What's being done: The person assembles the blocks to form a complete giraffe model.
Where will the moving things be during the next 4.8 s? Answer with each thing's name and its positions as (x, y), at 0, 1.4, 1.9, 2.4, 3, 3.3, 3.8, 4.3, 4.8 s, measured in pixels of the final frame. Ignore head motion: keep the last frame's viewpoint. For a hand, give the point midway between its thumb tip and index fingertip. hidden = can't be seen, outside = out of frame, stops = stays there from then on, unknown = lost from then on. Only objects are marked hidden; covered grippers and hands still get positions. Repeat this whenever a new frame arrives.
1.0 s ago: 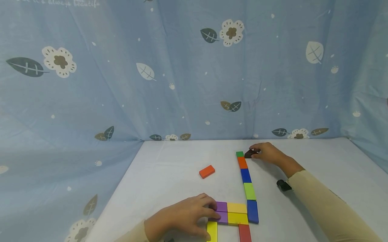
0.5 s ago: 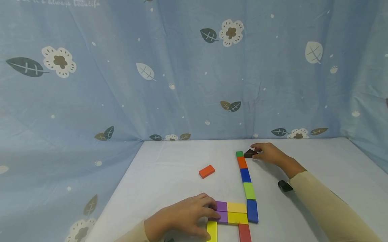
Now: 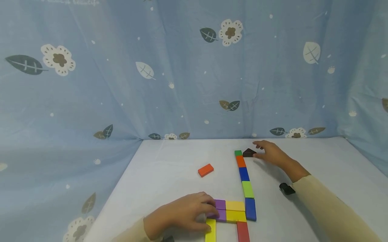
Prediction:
orange rectangular block: (206, 170) (206, 170) (206, 170) (206, 170) (204, 174) (200, 178) (198, 186) (197, 193) (197, 197)
left hand: (214, 224) (197, 174) (201, 172) (204, 168) (203, 175) (198, 179) (197, 187) (196, 195) (196, 200)
right hand: (253, 150) (248, 182) stops

